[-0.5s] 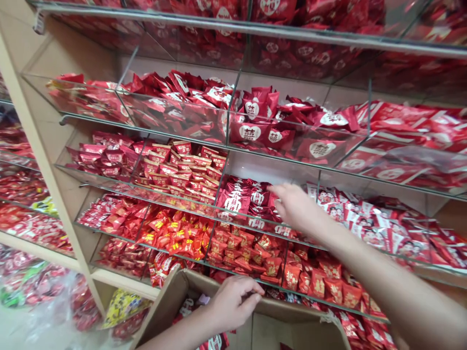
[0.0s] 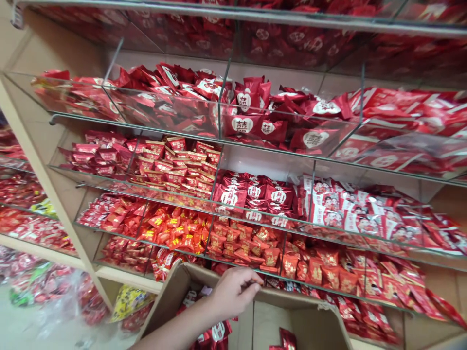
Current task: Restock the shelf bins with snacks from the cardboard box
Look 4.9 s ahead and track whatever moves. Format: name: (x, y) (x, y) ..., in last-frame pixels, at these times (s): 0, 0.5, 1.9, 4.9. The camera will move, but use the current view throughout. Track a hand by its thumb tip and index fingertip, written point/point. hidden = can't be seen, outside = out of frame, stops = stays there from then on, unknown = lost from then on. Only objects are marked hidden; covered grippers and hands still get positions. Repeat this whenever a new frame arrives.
left hand: (257, 285)/(262, 287) (261, 282)/(265, 277) (259, 277)/(261, 267) (251, 269)/(252, 274)

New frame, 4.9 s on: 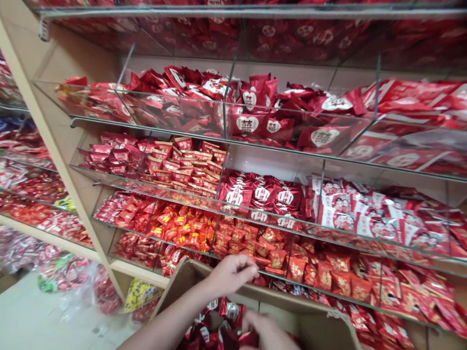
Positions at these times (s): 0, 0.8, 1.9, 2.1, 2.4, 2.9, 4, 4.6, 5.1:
dark red snack packet with white heart: (248, 338) (260, 261) (282, 236) (279, 195) (273, 191) (271, 192) hidden hidden hidden
left hand: (257, 269)/(258, 274) (257, 254)/(255, 246) (244, 242)/(250, 247) (250, 251)/(251, 253) (254, 259)/(253, 258) (255, 262)/(254, 260) (257, 264)/(255, 261) (258, 265)/(256, 263) (252, 256)/(259, 266)
right hand: (246, 349)/(243, 337) (266, 273)/(264, 271) (292, 244)/(294, 232) (286, 198)/(285, 187) (274, 196)/(270, 189) (272, 194)/(267, 190) unknown

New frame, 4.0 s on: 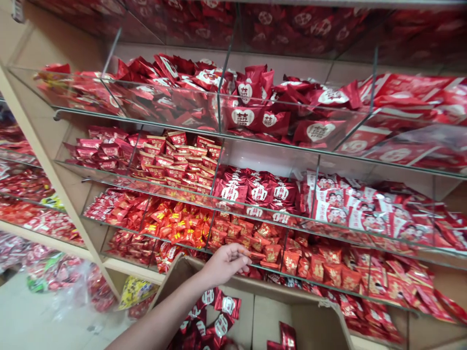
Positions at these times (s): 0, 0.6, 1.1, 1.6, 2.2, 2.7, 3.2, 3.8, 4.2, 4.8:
dark red snack packet with white heart: hidden hidden (245, 284) (255, 266) (258, 266) (255, 271) (255, 270) (262, 263) (257, 263) (272, 193)
left hand: (252, 260)/(250, 257) (253, 260)/(251, 259) (247, 252)/(254, 261) (255, 260)/(258, 257) (259, 272)/(256, 259) (256, 272)/(253, 273) (255, 272)/(248, 262) (256, 259)/(252, 242) (259, 274)/(254, 242) (254, 270)/(253, 260)

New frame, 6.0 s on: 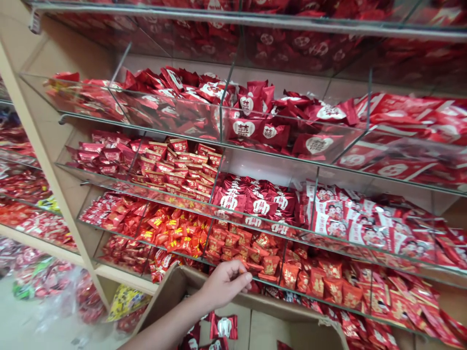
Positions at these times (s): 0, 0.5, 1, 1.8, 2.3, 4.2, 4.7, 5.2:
dark red snack packet with white heart: hidden hidden outside (264, 269) (257, 280) hidden hidden hidden
left hand: (253, 276)/(247, 283) (253, 280)/(249, 287) (253, 275)/(250, 277) (255, 265)/(253, 253) (258, 282)/(255, 250) (284, 270)/(291, 268) unknown

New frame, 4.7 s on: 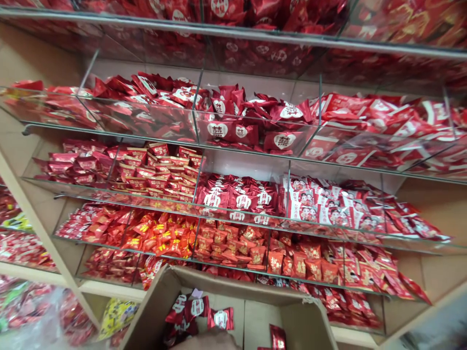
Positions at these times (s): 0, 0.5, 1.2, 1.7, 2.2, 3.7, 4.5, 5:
dark red snack packet with white heart: hidden hidden (258, 293) (266, 306) (262, 197) hidden hidden hidden

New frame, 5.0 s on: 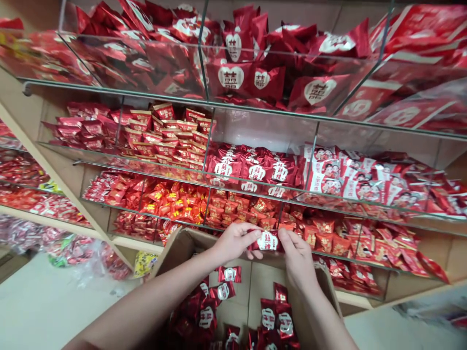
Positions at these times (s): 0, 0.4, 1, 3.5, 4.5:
dark red snack packet with white heart: (267, 241) (263, 244) (266, 168) hidden hidden
dark red snack packet with white heart: hidden hidden hidden (262, 289) (304, 226)
left hand: (265, 231)/(266, 235) (264, 238)/(263, 236) (240, 165)/(250, 155) (259, 266)/(266, 243) (267, 222)/(279, 201)
right hand: (280, 233)/(275, 240) (269, 243)/(267, 240) (272, 172)/(273, 165) (269, 271)/(267, 271) (300, 231)/(315, 214)

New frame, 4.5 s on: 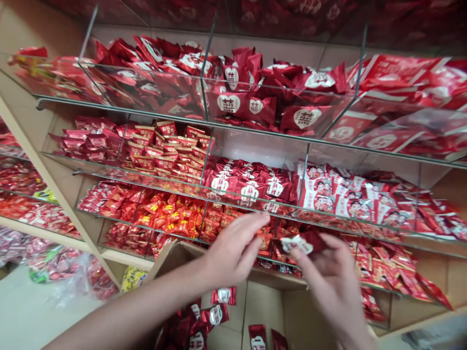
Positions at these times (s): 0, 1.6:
dark red snack packet with white heart: (299, 244) (276, 181)
left hand: (262, 239)/(274, 218) (266, 187)/(272, 181)
right hand: (295, 248)/(309, 232) (275, 189)/(282, 186)

